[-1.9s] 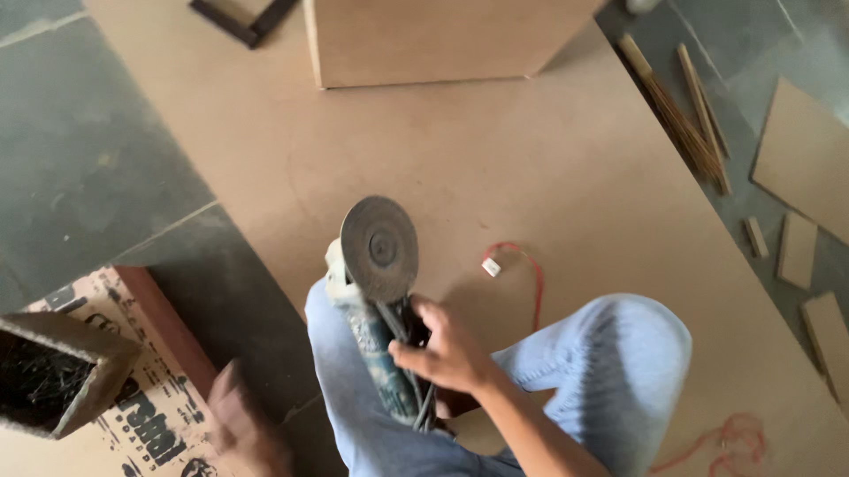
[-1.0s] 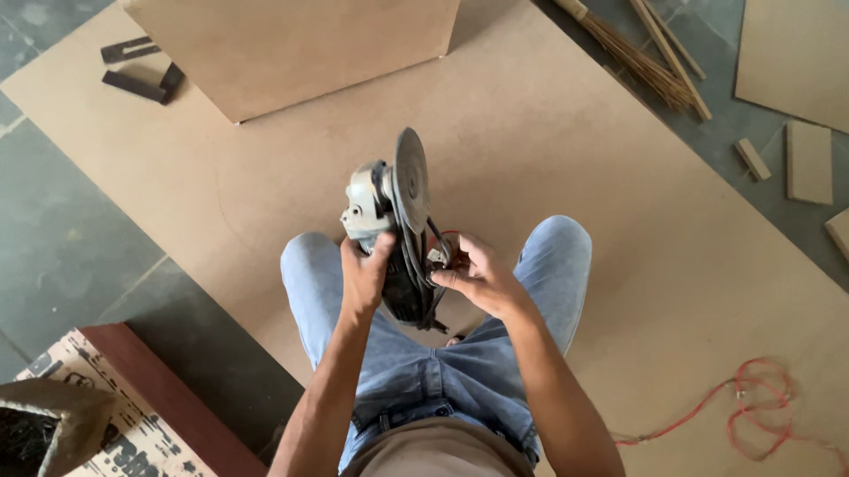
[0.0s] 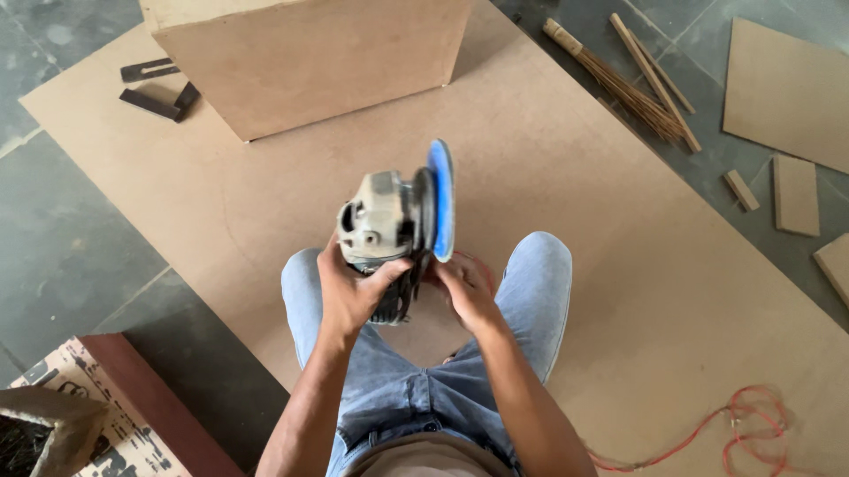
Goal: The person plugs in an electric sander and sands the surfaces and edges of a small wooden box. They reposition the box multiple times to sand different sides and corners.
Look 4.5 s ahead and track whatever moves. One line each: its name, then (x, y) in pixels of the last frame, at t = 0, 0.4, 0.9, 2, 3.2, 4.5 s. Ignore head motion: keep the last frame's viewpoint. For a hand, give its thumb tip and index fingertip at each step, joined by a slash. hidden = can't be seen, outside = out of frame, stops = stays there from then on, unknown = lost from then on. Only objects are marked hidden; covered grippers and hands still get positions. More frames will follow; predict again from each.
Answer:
electric sander with blue disc: (389, 236) (360, 239) (146, 229) (132, 235) (348, 245) (517, 89)
black power cord with plug: (444, 278) (510, 220) hidden hidden hidden (366, 316)
left hand: (407, 263)/(379, 228) (374, 242)/(349, 221) (189, 285)/(122, 226) (91, 287)/(154, 212) (350, 281)/(290, 219) (438, 291)/(418, 280)
right hand: (445, 259)/(431, 259) (542, 186)/(531, 188) (392, 208)/(395, 192) (406, 221)/(407, 196) (438, 179)/(433, 176) (504, 146)/(520, 140)

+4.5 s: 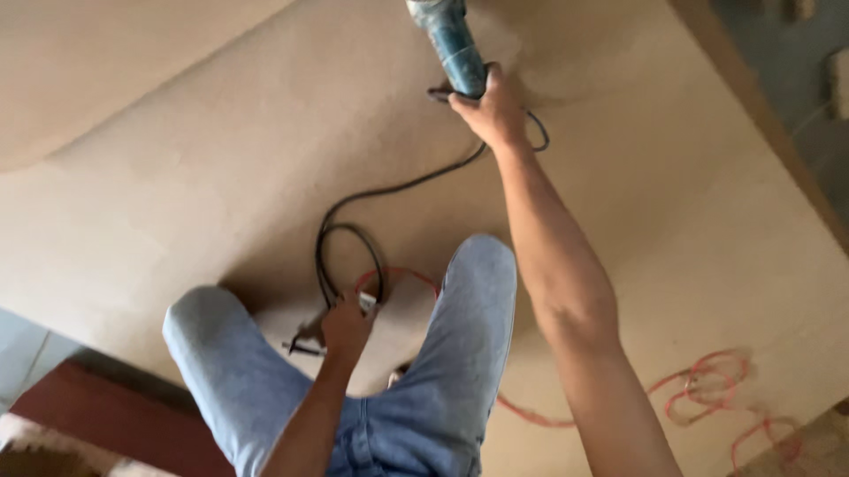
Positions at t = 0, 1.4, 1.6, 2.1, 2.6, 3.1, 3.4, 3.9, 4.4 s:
electric sander with blue disc: (451, 40) hidden hidden hidden hidden (514, 242) (514, 242) (514, 242) hidden
black power cord with plug: (305, 344) (305, 344) (305, 344) (306, 358) (314, 321) (502, 373) (488, 358) (496, 389) (487, 368)
red extension cord with white socket: (367, 302) (383, 301) (404, 297) (499, 293) (507, 284) (591, 330) (523, 324) (515, 327) (515, 336)
left hand: (377, 310)/(353, 295) (379, 326)/(377, 316) (368, 318)/(365, 307) (322, 351)/(300, 375) (324, 324)/(313, 327) (493, 383)/(498, 366) (486, 366)/(482, 357) (496, 395)/(495, 381) (485, 376)/(485, 365)
right hand: (452, 97)/(481, 76) (401, 304)/(406, 295) (505, 305)/(513, 301) (591, 367)/(612, 372) (538, 308)/(548, 304) (594, 388)/(600, 372) (537, 377)/(532, 370) (540, 373)/(531, 359) (527, 381)/(531, 367)

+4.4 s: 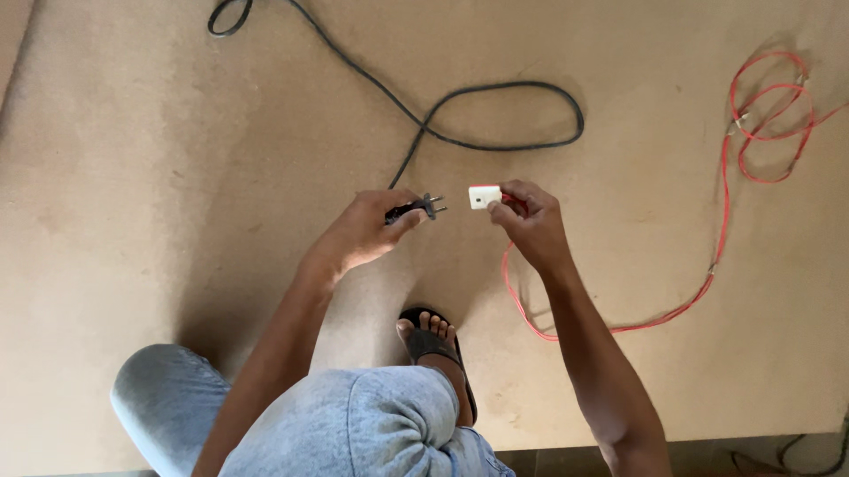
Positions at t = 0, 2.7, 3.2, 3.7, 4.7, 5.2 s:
electric sander with blue disc: hidden outside (282, 17) outside hidden hidden
right hand: (491, 205)/(489, 191) outside (332, 69)/(340, 58) outside outside outside

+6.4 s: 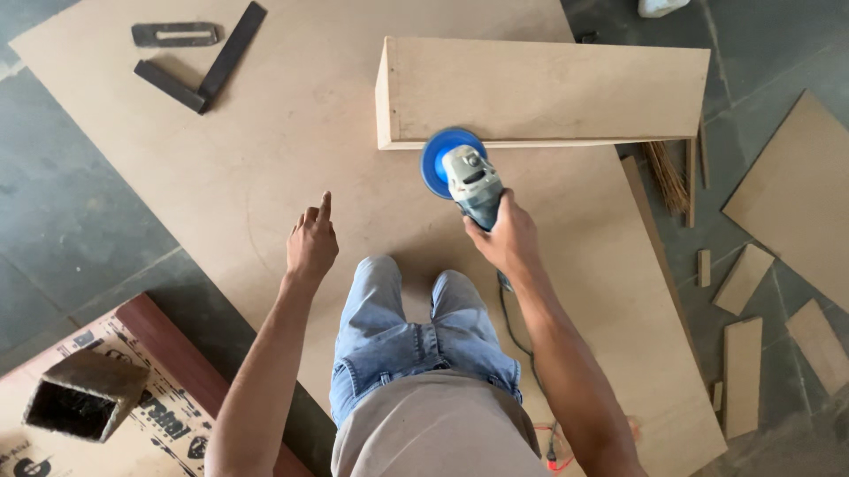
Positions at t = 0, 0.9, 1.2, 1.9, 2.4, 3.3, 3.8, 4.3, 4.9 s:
electric sander with blue disc: (474, 189) (548, 197) (514, 190) (482, 179) (547, 193) (522, 182) (508, 182) (451, 182) (619, 189)
left hand: (328, 225)/(326, 193) (396, 183)/(402, 137) (370, 190)/(367, 145) (369, 199)/(364, 156) (381, 189)/(386, 142) (397, 188)/(401, 144) (368, 194)/(360, 148) (343, 207)/(329, 165) (472, 171)/(481, 120)
right hand: (466, 219)/(497, 199) (530, 218)/(561, 213) (501, 214)/(532, 202) (477, 207)/(507, 190) (530, 215)/(560, 205) (515, 209)/(544, 194) (500, 216)/(530, 198) (454, 214)/(482, 190) (598, 210)/(629, 206)

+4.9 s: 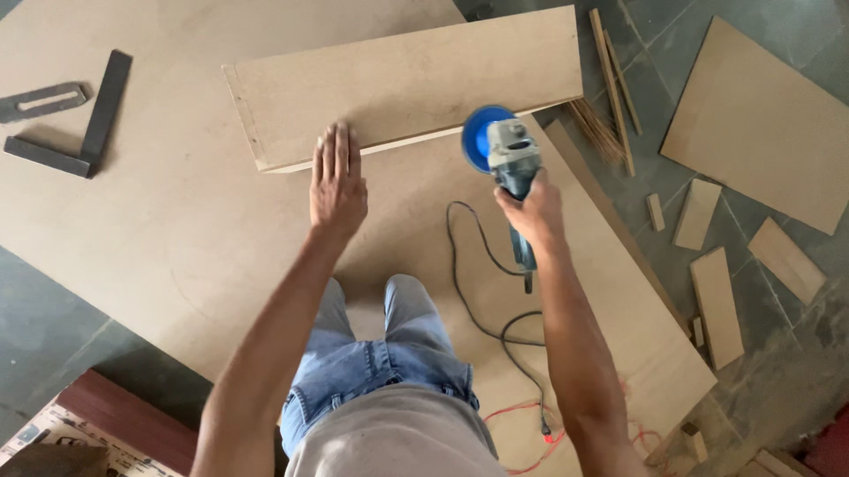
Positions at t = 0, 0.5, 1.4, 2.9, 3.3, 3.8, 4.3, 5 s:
electric sander with blue disc: (513, 166) (509, 200) (321, 230) (435, 198) (529, 183) (394, 218) (516, 184) (478, 194)
left hand: (363, 181)/(351, 129) (354, 165)/(341, 62) (244, 253)/(210, 213) (321, 227)/(292, 180) (369, 211)/(363, 163) (322, 230)/(310, 183) (375, 211)/(371, 165) (376, 219)/(382, 176)
right hand: (498, 192)/(528, 180) (490, 217)/(513, 206) (338, 265)/(357, 231) (434, 231)/(461, 212) (510, 203)/(539, 197) (402, 250)/(427, 224) (502, 209)/(532, 196) (474, 227)/(501, 212)

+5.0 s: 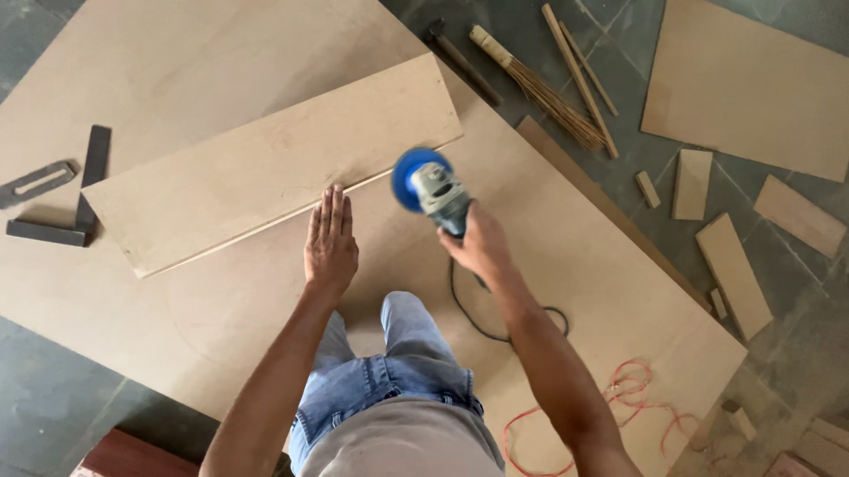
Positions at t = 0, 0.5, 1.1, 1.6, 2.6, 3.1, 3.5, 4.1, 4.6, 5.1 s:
electric sander with blue disc: (439, 197) (497, 179) (496, 177) (437, 208) (200, 286) (362, 223) (484, 177) (536, 253) (572, 293) (584, 260)
wooden box: (276, 166) (276, 166) (276, 166) (276, 166) (276, 166) (276, 166) (276, 166) (283, 167) (299, 204) (374, 128)
left hand: (346, 238)/(343, 196) (346, 236)/(342, 202) (344, 236)/(340, 204) (281, 270)/(264, 239) (238, 342)/(209, 328) (278, 281)/(260, 249) (335, 243)/(330, 212) (385, 123)/(363, 85) (437, 102)/(400, 131) (256, 21)/(276, 83)
right hand: (441, 230)/(464, 211) (483, 206)/(509, 192) (483, 206)/(506, 193) (428, 235)/(453, 215) (229, 313)/(237, 279) (366, 256)/(389, 231) (475, 205)/(498, 192) (531, 254)/(530, 252) (573, 285)/(566, 284) (586, 255)/(576, 248)

